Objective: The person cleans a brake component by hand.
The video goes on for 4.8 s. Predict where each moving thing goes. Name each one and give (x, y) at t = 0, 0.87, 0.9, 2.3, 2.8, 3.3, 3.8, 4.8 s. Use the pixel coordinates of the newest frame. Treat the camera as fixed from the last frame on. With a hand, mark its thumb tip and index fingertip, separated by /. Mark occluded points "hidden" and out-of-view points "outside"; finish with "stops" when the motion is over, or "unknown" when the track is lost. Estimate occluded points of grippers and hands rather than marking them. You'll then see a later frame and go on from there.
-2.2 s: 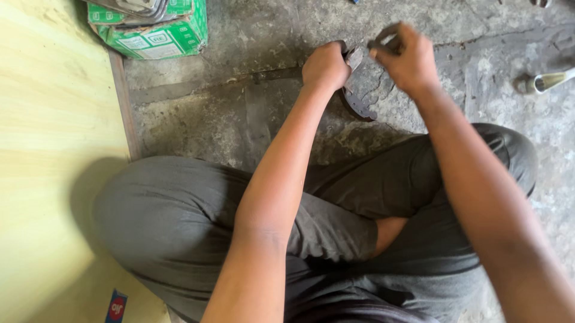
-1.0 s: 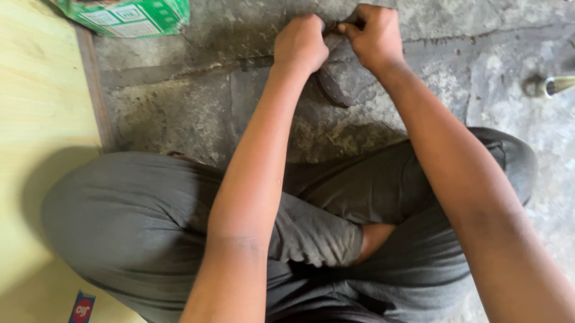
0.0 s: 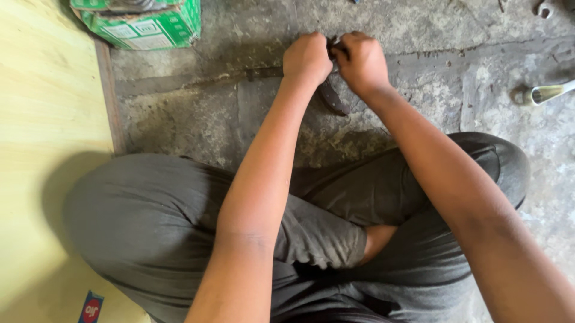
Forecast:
small dark piece of sandpaper: (337, 48) (345, 37) (345, 37) (346, 36) (340, 35) (337, 53) (343, 41) (339, 58)
right hand: (338, 48)/(343, 45) (341, 41)/(350, 44) (342, 40)/(351, 44) (342, 38)/(353, 38) (337, 42)/(348, 41) (339, 53)/(338, 44) (343, 54)/(349, 51) (339, 62)/(344, 61)

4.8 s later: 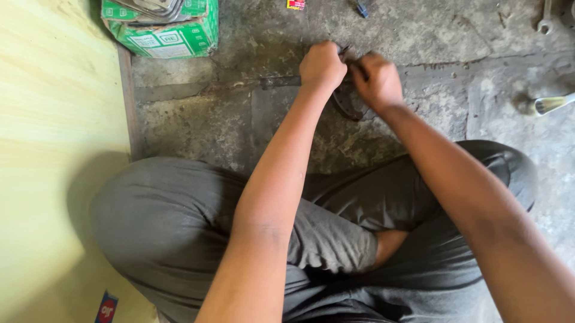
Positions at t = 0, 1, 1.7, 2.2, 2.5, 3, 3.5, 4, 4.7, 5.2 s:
small dark piece of sandpaper: (355, 66) (357, 71) (356, 69) (354, 73) (356, 70) (357, 71) (360, 50) (360, 54) (356, 75) (360, 58)
right hand: (355, 71)/(360, 70) (357, 72)/(361, 71) (357, 71)/(357, 62) (357, 71)/(360, 66) (353, 69)/(359, 61) (351, 75)/(358, 64) (356, 58)/(366, 60) (356, 59)/(366, 60) (352, 71)/(360, 62) (359, 61)/(367, 63)

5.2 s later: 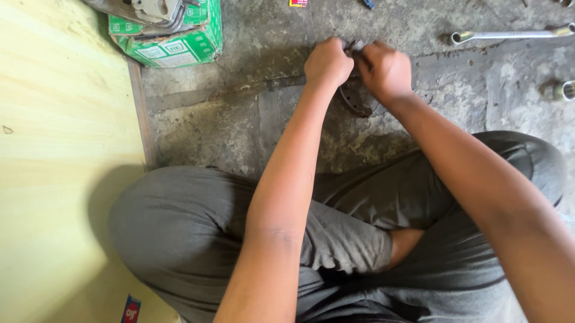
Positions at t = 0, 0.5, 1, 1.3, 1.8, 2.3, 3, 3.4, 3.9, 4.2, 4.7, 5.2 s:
small dark piece of sandpaper: (359, 57) (365, 51) (360, 59) (362, 57) (359, 64) (356, 73) (362, 55) (359, 56) (362, 58) (362, 55) (360, 62) (363, 59)
right hand: (358, 61)/(366, 62) (361, 61)/(368, 62) (360, 63)/(368, 66) (363, 64)/(370, 65) (364, 64)/(366, 70) (355, 74)/(359, 69) (360, 71)/(366, 69) (360, 62)/(366, 64) (361, 62)/(365, 63) (359, 65)/(365, 64) stops

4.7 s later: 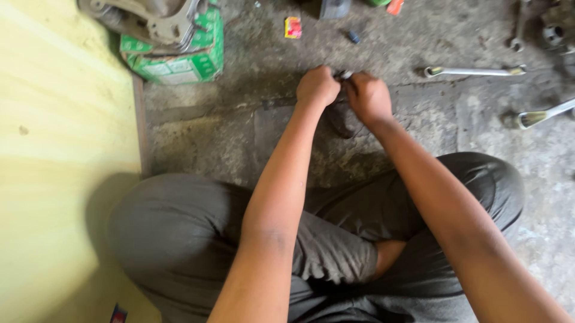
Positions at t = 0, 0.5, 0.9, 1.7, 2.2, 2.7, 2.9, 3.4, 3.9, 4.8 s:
curved dark brake shoe: (333, 108) (329, 110) (335, 108) (333, 106) (336, 106) (337, 101) (335, 97) (337, 98) (338, 97) (335, 93)
small dark piece of sandpaper: (349, 83) (351, 81) (343, 93) (343, 86) (344, 88) (347, 77) (342, 88) (343, 81) (343, 90) (413, 72)
left hand: (338, 79)/(331, 75) (335, 78)/(331, 73) (335, 77)/(334, 71) (333, 79)/(334, 71) (340, 76)/(340, 74) (337, 74)/(340, 70) (340, 75)/(342, 69) (342, 71)/(343, 67) (342, 72)/(343, 68) (323, 37)/(316, 41)
right hand: (346, 88)/(348, 85) (345, 85)/(352, 86) (339, 91)/(340, 89) (342, 89)/(345, 85) (343, 98)/(344, 83) (344, 90)/(346, 93) (342, 92)/(344, 93) (346, 95)/(347, 92) (343, 89)/(345, 90) (410, 69)/(420, 80)

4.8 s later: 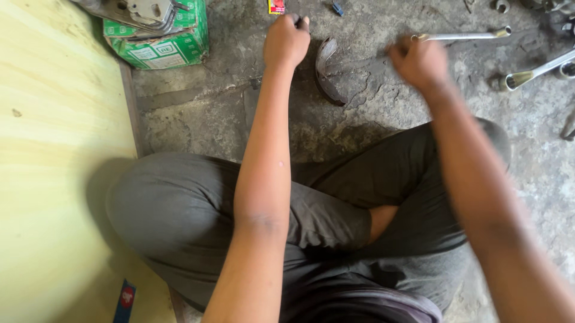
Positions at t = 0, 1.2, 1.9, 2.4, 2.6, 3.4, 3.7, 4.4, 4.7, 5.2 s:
small dark piece of sandpaper: (394, 48) (340, 60) (341, 48) (330, 73) (334, 59) (336, 57) (334, 55) (370, 52) (349, 43) (338, 65)
left hand: (306, 18)/(299, 23) (332, 96)/(320, 56) (332, 95)/(322, 70) (333, 95)/(322, 67) (332, 94)/(321, 70) (332, 96)/(322, 67) (331, 96)/(322, 68) (331, 98)/(324, 58) (333, 98)/(328, 58) (332, 97)/(322, 62)
right hand: (391, 46)/(402, 56) (330, 62)/(341, 62) (333, 54)/(343, 65) (332, 65)/(338, 68) (330, 65)/(340, 68) (332, 64)/(341, 72) (332, 58)/(339, 67) (374, 55)/(373, 54) (349, 52)/(355, 42) (340, 63)/(340, 60)

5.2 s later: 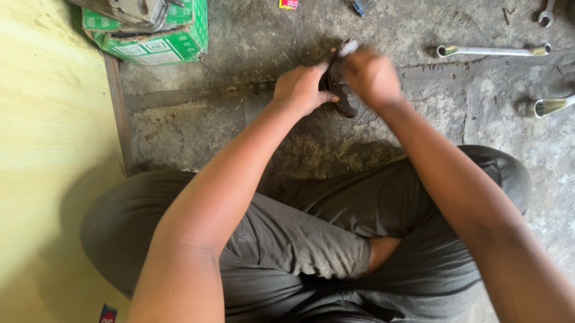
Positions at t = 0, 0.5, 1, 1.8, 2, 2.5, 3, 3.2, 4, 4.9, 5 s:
small dark piece of sandpaper: (346, 65) (358, 56) (351, 52) (359, 49) (352, 64) (356, 70) (361, 58) (357, 68) (407, 41) (356, 54) (356, 51)
left hand: (337, 102)/(329, 60) (338, 103)/(332, 57) (337, 103)/(332, 55) (338, 102)/(334, 56) (337, 102)/(335, 55) (339, 103)/(337, 56) (338, 103)/(335, 60) (338, 104)/(336, 61) (340, 88)/(339, 59) (346, 121)/(337, 49) (347, 121)/(336, 48)
right hand: (348, 63)/(349, 59) (353, 67)/(352, 66) (349, 69)/(352, 69) (356, 62)/(359, 65) (355, 65)/(357, 63) (352, 69)/(355, 68) (357, 63)/(362, 61) (365, 58)/(365, 60) (404, 43)/(412, 38) (359, 67)/(356, 51) (362, 67)/(357, 50)

